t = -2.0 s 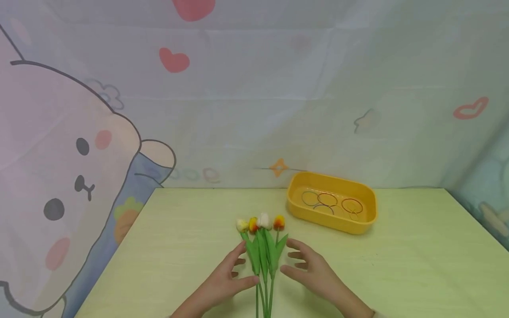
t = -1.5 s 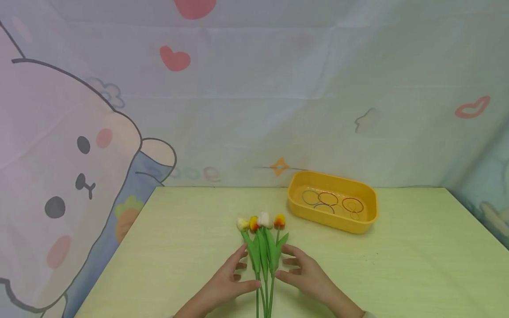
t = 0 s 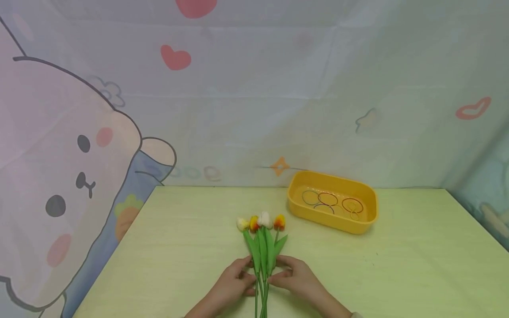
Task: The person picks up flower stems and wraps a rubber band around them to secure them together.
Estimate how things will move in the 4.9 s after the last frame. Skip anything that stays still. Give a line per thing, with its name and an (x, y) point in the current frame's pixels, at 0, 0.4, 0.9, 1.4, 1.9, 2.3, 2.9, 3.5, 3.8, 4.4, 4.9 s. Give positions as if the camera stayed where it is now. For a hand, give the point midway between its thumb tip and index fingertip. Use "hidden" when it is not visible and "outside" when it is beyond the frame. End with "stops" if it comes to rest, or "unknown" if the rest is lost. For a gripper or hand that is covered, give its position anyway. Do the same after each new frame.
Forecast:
bunch of artificial tulips: (263, 255) (263, 256) (263, 256) (263, 256) (264, 255) (263, 254) (251, 241) (238, 232) stops
left hand: (254, 260) (255, 259) (255, 259) (259, 262) (260, 264) (260, 261) (250, 248) (239, 239) stops
right hand: (268, 261) (268, 261) (266, 262) (266, 263) (267, 262) (267, 259) (269, 253) (249, 271) (245, 277) (249, 277) (254, 269)

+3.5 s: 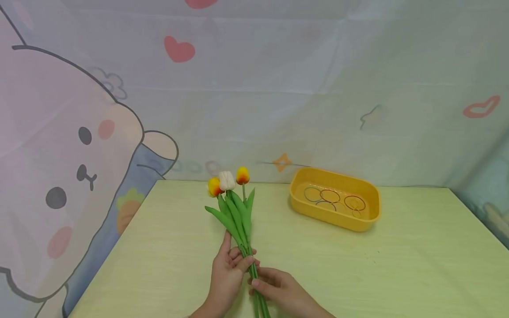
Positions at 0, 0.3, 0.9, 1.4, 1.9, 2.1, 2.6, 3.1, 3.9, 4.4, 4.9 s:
bunch of artificial tulips: (239, 227) (239, 228) (237, 230) (238, 228) (245, 218) (248, 215) (250, 219) (249, 219) (241, 212) stops
left hand: (240, 234) (240, 235) (242, 235) (240, 233) (259, 231) (264, 230) (267, 235) (266, 234) (260, 226) stops
right hand: (251, 266) (246, 273) (251, 272) (255, 265) (262, 260) (265, 258) (266, 265) (267, 266) (294, 223) (331, 178) (337, 179)

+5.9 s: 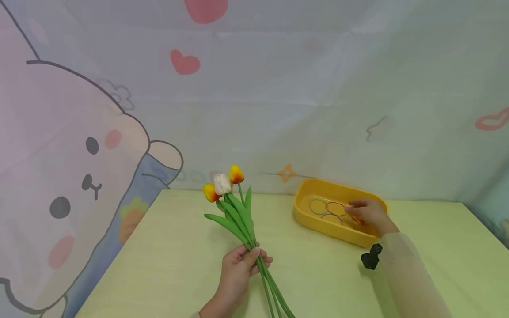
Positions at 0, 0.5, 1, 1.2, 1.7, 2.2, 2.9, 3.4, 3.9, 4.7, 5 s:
bunch of artificial tulips: (243, 228) (243, 227) (243, 228) (243, 228) (243, 228) (241, 226) (237, 225) (232, 222) (222, 215) (217, 214) (221, 216)
yellow rubber band: hidden hidden hidden hidden (343, 216) (342, 212) (335, 205) (316, 226) (304, 261) (289, 302) (285, 300)
left hand: (260, 241) (260, 241) (260, 242) (260, 242) (259, 242) (259, 241) (257, 238) (252, 234) (244, 227) (239, 226) (242, 228)
right hand: (339, 204) (338, 208) (337, 211) (336, 212) (337, 213) (334, 204) (331, 194) (313, 211) (298, 244) (285, 282) (282, 280)

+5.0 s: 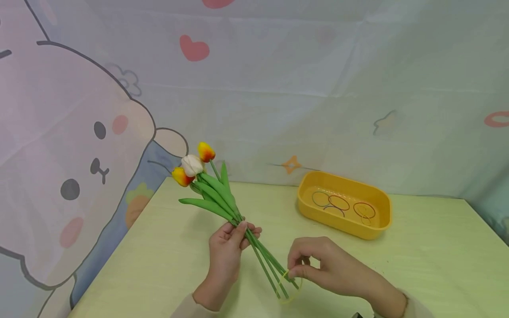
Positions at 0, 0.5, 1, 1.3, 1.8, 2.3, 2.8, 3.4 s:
bunch of artificial tulips: (227, 205) (238, 211) (249, 218) (254, 221) (261, 224) (262, 221) (270, 219) (254, 213)
yellow rubber band: (289, 286) (290, 277) (284, 267) (282, 262) (284, 257) (292, 262) (297, 263) (294, 256)
left hand: (247, 217) (259, 225) (267, 232) (272, 237) (277, 242) (276, 241) (276, 247) (264, 233)
right hand: (286, 268) (286, 257) (282, 249) (280, 245) (285, 238) (302, 248) (321, 245) (326, 247)

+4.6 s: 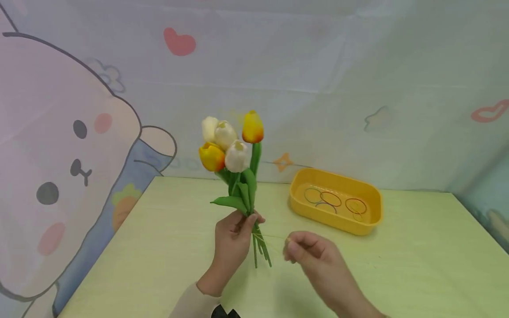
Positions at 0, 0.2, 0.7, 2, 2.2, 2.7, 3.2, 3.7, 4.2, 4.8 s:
bunch of artificial tulips: (245, 196) (250, 195) (222, 197) (243, 199) (222, 201) (225, 198) (258, 201) (269, 207) (245, 195) (236, 199)
yellow rubber band: (269, 238) (293, 231) (263, 230) (270, 245) (255, 229) (257, 238) (271, 257) (274, 257) (261, 250) (254, 246)
left hand: (258, 212) (264, 218) (240, 204) (255, 214) (242, 206) (251, 211) (271, 222) (275, 229) (257, 217) (248, 212)
right hand: (281, 240) (324, 220) (285, 233) (299, 237) (270, 242) (244, 254) (269, 244) (273, 242) (283, 251) (282, 268)

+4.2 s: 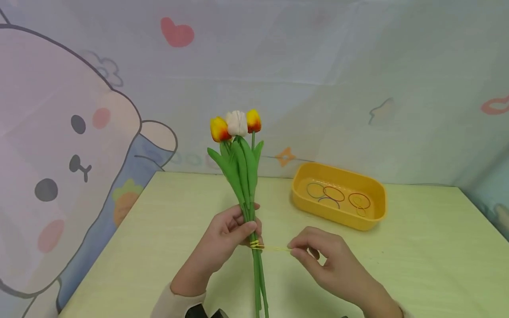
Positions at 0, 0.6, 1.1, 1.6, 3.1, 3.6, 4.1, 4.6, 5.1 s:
bunch of artificial tulips: (247, 190) (238, 195) (247, 202) (248, 205) (273, 209) (270, 208) (269, 212) (261, 213) (256, 219)
yellow rubber band: (263, 246) (255, 242) (255, 248) (259, 250) (276, 269) (282, 263) (275, 267) (268, 268) (261, 274)
left hand: (259, 213) (249, 207) (256, 214) (259, 217) (280, 237) (282, 233) (279, 235) (272, 240) (265, 245)
right hand: (286, 247) (284, 265) (276, 288) (271, 297) (293, 240) (287, 245) (276, 260) (268, 263) (274, 260)

